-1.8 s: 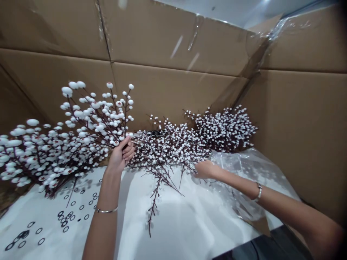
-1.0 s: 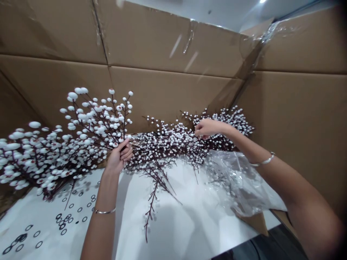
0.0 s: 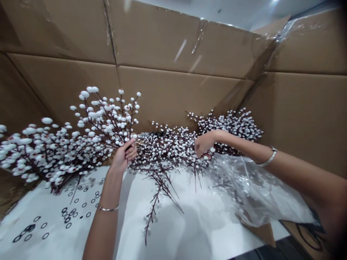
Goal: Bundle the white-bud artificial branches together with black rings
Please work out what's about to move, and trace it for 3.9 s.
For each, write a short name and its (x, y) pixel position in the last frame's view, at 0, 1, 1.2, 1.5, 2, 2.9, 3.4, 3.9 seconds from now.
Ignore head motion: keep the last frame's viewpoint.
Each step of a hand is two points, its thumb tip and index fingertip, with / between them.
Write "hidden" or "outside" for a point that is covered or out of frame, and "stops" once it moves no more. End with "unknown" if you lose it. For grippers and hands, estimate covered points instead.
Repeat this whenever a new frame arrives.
white-bud branch: hidden hidden hidden hidden hidden (209, 187) (216, 168) hidden
right hand: (198, 159)/(207, 158) (193, 172)/(195, 174) (193, 167)/(195, 169) (196, 165)/(192, 164) (202, 172)/(194, 170) (204, 188)/(213, 185) (208, 174)/(210, 174) unknown

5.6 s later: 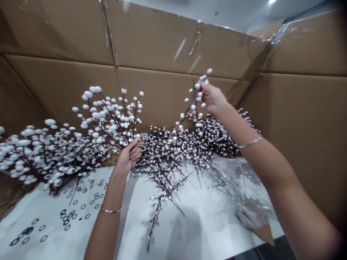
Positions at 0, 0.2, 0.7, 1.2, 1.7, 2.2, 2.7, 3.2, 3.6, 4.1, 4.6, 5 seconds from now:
bunch of white-bud branches: (112, 120) (117, 121) (127, 123) (119, 120) (114, 121) (110, 122) (116, 122) (122, 123) (125, 123) (127, 122) (122, 121) (132, 123)
white-bud branch: hidden (173, 113) (158, 128) (156, 134) (155, 137) (151, 141) (156, 127) (159, 117) (162, 109) (170, 83) hidden hidden
left hand: (139, 138)/(140, 143) (144, 138)/(146, 141) (149, 141)/(152, 143) (148, 142)/(144, 147) (146, 140)/(139, 147) (142, 139)/(139, 144) (145, 140)/(143, 143) (148, 141)/(147, 142) (151, 142)/(149, 144) (151, 143)/(149, 145) (148, 142)/(147, 143) (156, 145)/(153, 146)

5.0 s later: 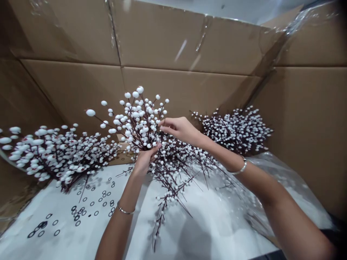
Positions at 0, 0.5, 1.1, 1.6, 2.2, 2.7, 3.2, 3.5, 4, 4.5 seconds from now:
bunch of white-bud branches: (138, 122) (137, 121) (132, 121) (132, 121) (136, 120) (148, 122) (145, 121) (144, 121) (148, 123) (120, 119)
white-bud branch: hidden hidden hidden hidden (158, 135) (166, 126) (175, 111) (192, 107) (194, 123) (235, 116)
left hand: (161, 145)/(159, 145) (160, 143)/(157, 148) (158, 142)/(156, 143) (157, 141)/(151, 137) (158, 142)/(154, 140) (163, 146)/(158, 136) unknown
right hand: (162, 129)/(160, 129) (162, 123)/(162, 130) (161, 137)/(160, 131) (160, 136)/(161, 135) (161, 136)/(165, 131) (164, 128)/(167, 132) (185, 97)/(183, 104) (209, 89)/(202, 98) (179, 129)/(172, 127) (200, 124)/(196, 124)

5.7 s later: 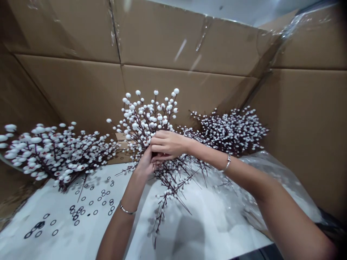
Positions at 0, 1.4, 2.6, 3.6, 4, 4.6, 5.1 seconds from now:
bunch of white-bud branches: (147, 120) (107, 112) (123, 116) (142, 120) (141, 119) (109, 113) (110, 116)
white-bud branch: (175, 189) (172, 191) (186, 110) (164, 120) (162, 120) hidden hidden
left hand: (159, 138)/(156, 150) (140, 136)/(141, 138) (150, 138)/(150, 141) (162, 145)/(158, 150) (160, 144)/(154, 153) (141, 136)/(133, 147) (141, 137)/(134, 144)
right hand: (155, 158)/(154, 152) (183, 184)/(181, 185) (180, 118)/(177, 120) (160, 128)/(163, 131) (158, 130)/(161, 129) (213, 149)/(213, 152) (211, 160)/(213, 162)

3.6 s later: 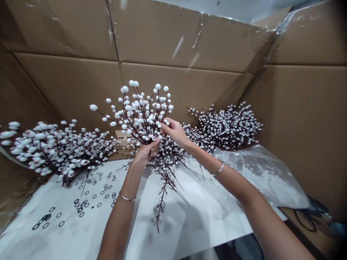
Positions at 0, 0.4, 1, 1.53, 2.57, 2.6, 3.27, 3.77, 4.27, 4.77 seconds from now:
bunch of white-bud branches: (141, 116) (141, 115) (110, 110) (110, 113) (113, 113) (112, 113) (113, 113) (113, 114) (113, 113) (115, 113)
white-bud branch: hidden hidden hidden hidden hidden hidden hidden (229, 139) (231, 103) (206, 97)
clear plastic bag: (260, 177) (260, 177) (260, 177) (260, 177) (260, 177) (260, 177) (252, 177) (251, 173) (257, 174) (257, 174)
left hand: (161, 139)/(157, 144) (159, 138)/(153, 147) (141, 132)/(133, 142) (140, 133)/(134, 140) (140, 134)/(134, 140) (140, 134)/(134, 140) (140, 134)/(134, 140) (140, 134)/(134, 141) (139, 133)/(133, 141) (143, 133)/(137, 140)
right hand: (159, 123)/(162, 127) (157, 125)/(159, 124) (210, 143)/(210, 147) (208, 155)/(210, 156) (209, 131)/(209, 130) (209, 132)/(209, 129) (217, 155)/(219, 154) (223, 141)/(226, 143) (231, 111)/(230, 111) (203, 105)/(202, 107)

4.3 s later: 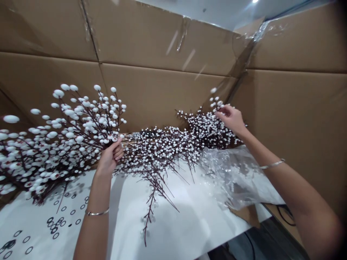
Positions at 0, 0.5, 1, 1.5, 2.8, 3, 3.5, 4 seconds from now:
bunch of white-bud branches: (91, 118) (94, 118) (97, 120) (110, 121) (90, 119) (92, 119) (92, 120) (85, 121)
white-bud branch: (215, 105) (190, 100) (164, 103) (138, 110) hidden hidden hidden hidden
clear plastic bag: (239, 178) (239, 178) (239, 178) (239, 178) (238, 178) (241, 181) (243, 183) (246, 170)
left hand: (123, 139)/(116, 148) (127, 138)/(121, 146) (132, 139)/(126, 147) (138, 142)/(133, 148) (125, 141)/(119, 147) (126, 141)/(121, 147) (126, 141)/(120, 147) (123, 140)/(114, 150)
right hand: (216, 113)/(216, 113) (187, 108)/(187, 110) (162, 107)/(163, 109) (133, 115)/(138, 117) (199, 149)/(203, 159) (205, 167)/(204, 168) (206, 175)/(207, 173) (220, 140)/(223, 142)

